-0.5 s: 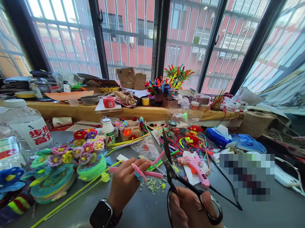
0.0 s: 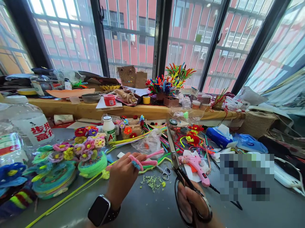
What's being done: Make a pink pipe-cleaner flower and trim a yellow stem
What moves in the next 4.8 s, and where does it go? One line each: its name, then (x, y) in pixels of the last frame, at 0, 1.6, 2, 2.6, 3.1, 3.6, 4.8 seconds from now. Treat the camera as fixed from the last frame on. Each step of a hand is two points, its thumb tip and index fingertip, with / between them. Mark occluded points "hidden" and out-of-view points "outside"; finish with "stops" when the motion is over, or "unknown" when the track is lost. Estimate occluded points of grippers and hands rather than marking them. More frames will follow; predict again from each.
large black-handled scissors: (177, 168) (171, 173) (176, 168) (176, 169) (179, 173) (180, 172) (189, 170)
pink pipe cleaner: (153, 154) (155, 154) (158, 150) (156, 152) (158, 157) (159, 157) (156, 151)
left hand: (140, 160)/(145, 158) (143, 161)/(149, 161) (140, 160)/(142, 166) (138, 159)/(141, 165) (141, 168)/(146, 175) (142, 166)/(146, 173) (139, 163)/(143, 167)
right hand: (184, 188)/(182, 198) (205, 197)/(177, 208) (200, 194)/(182, 202) (197, 201)/(181, 206) (210, 203)/(189, 209) (211, 205)/(186, 199) (197, 199)/(195, 208)

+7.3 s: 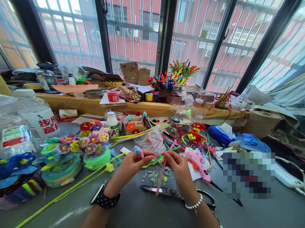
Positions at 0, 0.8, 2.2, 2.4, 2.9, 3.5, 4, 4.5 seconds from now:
pink pipe cleaner: (163, 166) (137, 173) (158, 161) (157, 163) (153, 178) (153, 172) (154, 171) (160, 161)
left hand: (153, 158)/(155, 158) (149, 154)/(147, 159) (159, 164)/(160, 170) (160, 167)/(160, 173) (153, 177)/(153, 184) (151, 173)/(148, 179) (153, 170)/(150, 178) (156, 161)/(159, 167)
right hand: (166, 154)/(162, 156) (170, 167)/(168, 167) (162, 161)/(158, 160) (161, 163)/(159, 165) (156, 178)/(157, 182) (156, 171)/(159, 176) (157, 168)/(161, 173) (166, 157)/(163, 159)

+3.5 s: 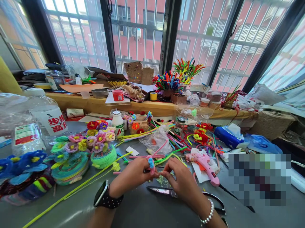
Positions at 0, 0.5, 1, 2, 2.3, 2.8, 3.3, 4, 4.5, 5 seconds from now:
pink pipe cleaner: (160, 173) (161, 171) (167, 161) (167, 166) (168, 166) (166, 163) (166, 163) (164, 160) (159, 159) (147, 156)
left hand: (158, 173)/(155, 179) (160, 170)/(156, 179) (163, 161)/(166, 167) (162, 160)/(163, 158) (163, 161)/(161, 157) (166, 164)/(164, 162) (160, 157)/(158, 159) (159, 157)/(157, 159) (155, 151)/(158, 154) (148, 157)/(148, 159)
right hand: (163, 172)/(166, 176) (164, 168)/(169, 174) (173, 157)/(169, 159) (175, 156)/(168, 153) (174, 158)/(171, 153) (170, 163)/(168, 167) (168, 167)/(168, 153) (171, 165)/(167, 162) (166, 166)/(163, 165) (170, 162)/(167, 168)

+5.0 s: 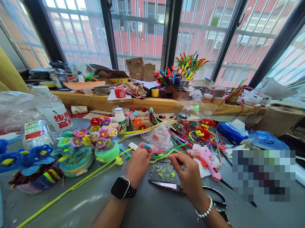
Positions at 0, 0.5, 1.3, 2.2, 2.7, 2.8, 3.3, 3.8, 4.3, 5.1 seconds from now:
pink pipe cleaner: (148, 151) (159, 156) (155, 147) (155, 151) (149, 148) (149, 148) (152, 152) (151, 144) (157, 157) (163, 153)
pink pipe cleaner: (158, 152) (172, 154) (167, 158) (165, 156) (165, 154) (164, 155) (162, 156) (170, 148) (162, 151) (164, 155)
left hand: (150, 152)/(149, 154) (167, 163)/(165, 166) (159, 154)/(162, 148) (154, 153)/(160, 155) (158, 151)/(157, 154) (158, 152)/(158, 155) (153, 152)/(154, 156) (153, 144)/(157, 149) (159, 149)/(159, 153) (163, 151)/(162, 150)
right hand: (171, 157)/(168, 163) (175, 152)/(173, 153) (173, 154)/(169, 156) (172, 155)/(168, 159) (169, 160)/(168, 149) (170, 160)/(167, 150) (170, 160)/(168, 159) (170, 155)/(169, 163) (165, 159)/(164, 160) (166, 159)/(163, 156)

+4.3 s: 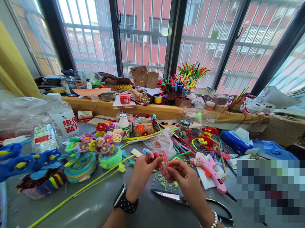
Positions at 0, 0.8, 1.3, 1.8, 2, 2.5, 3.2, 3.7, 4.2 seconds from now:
pink pipe cleaner: (161, 165) (166, 160) (167, 159) (170, 166) (173, 161) (174, 164) (172, 164) (150, 157) (151, 151)
pink pipe cleaner: (165, 159) (167, 163) (169, 161) (171, 166) (174, 161) (175, 164) (173, 164) (161, 157) (152, 151)
pink pipe cleaner: (139, 161) (139, 161) (139, 161) (139, 161) (139, 161) (139, 161) (139, 161) (158, 160) (163, 156)
left hand: (163, 156)/(162, 160) (167, 159)/(165, 158) (168, 162)/(165, 156) (167, 165)/(172, 164) (172, 167)/(171, 164) (174, 168)/(174, 169) (173, 168)/(176, 170) (147, 161)/(148, 159) (147, 155)/(147, 156)
right hand: (169, 167)/(167, 168) (169, 167)/(166, 164) (172, 167)/(168, 165) (175, 166)/(172, 163) (175, 164)/(172, 162) (176, 165)/(173, 164) (175, 166)/(169, 160) (178, 162)/(174, 158) (181, 161)/(178, 157)

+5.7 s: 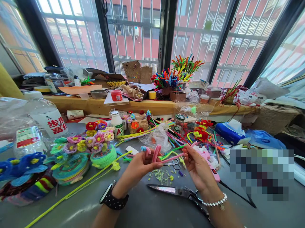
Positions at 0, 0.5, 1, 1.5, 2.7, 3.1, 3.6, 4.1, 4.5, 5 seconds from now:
pink pipe cleaner: (156, 153) (152, 147) (153, 148) (153, 147) (146, 146) (144, 146) (152, 147) (155, 148) (158, 151) (161, 153)
pink pipe cleaner: (158, 153) (153, 147) (154, 148) (154, 147) (148, 146) (146, 146) (153, 147) (157, 148) (160, 151) (162, 153)
pink pipe cleaner: (173, 158) (171, 156) (164, 154) (163, 158) (162, 156) (164, 151) (167, 152) (169, 155) (168, 158) (166, 164)
left hand: (163, 165)/(161, 157) (161, 156)/(156, 151) (160, 155)/(157, 146) (159, 157)/(156, 147) (156, 151)/(151, 146) (154, 150)/(150, 147) (161, 153)/(157, 151) (162, 156)/(160, 151) (165, 162)/(164, 152) (164, 156)/(165, 162)
right hand: (187, 148)/(186, 148) (186, 147)/(184, 146) (171, 159)/(166, 158) (168, 163)/(163, 159) (171, 156)/(169, 158) (172, 155)/(171, 148) (179, 153)/(176, 146) (181, 152)/(178, 149) (175, 156)/(172, 152) (172, 158)/(167, 157)

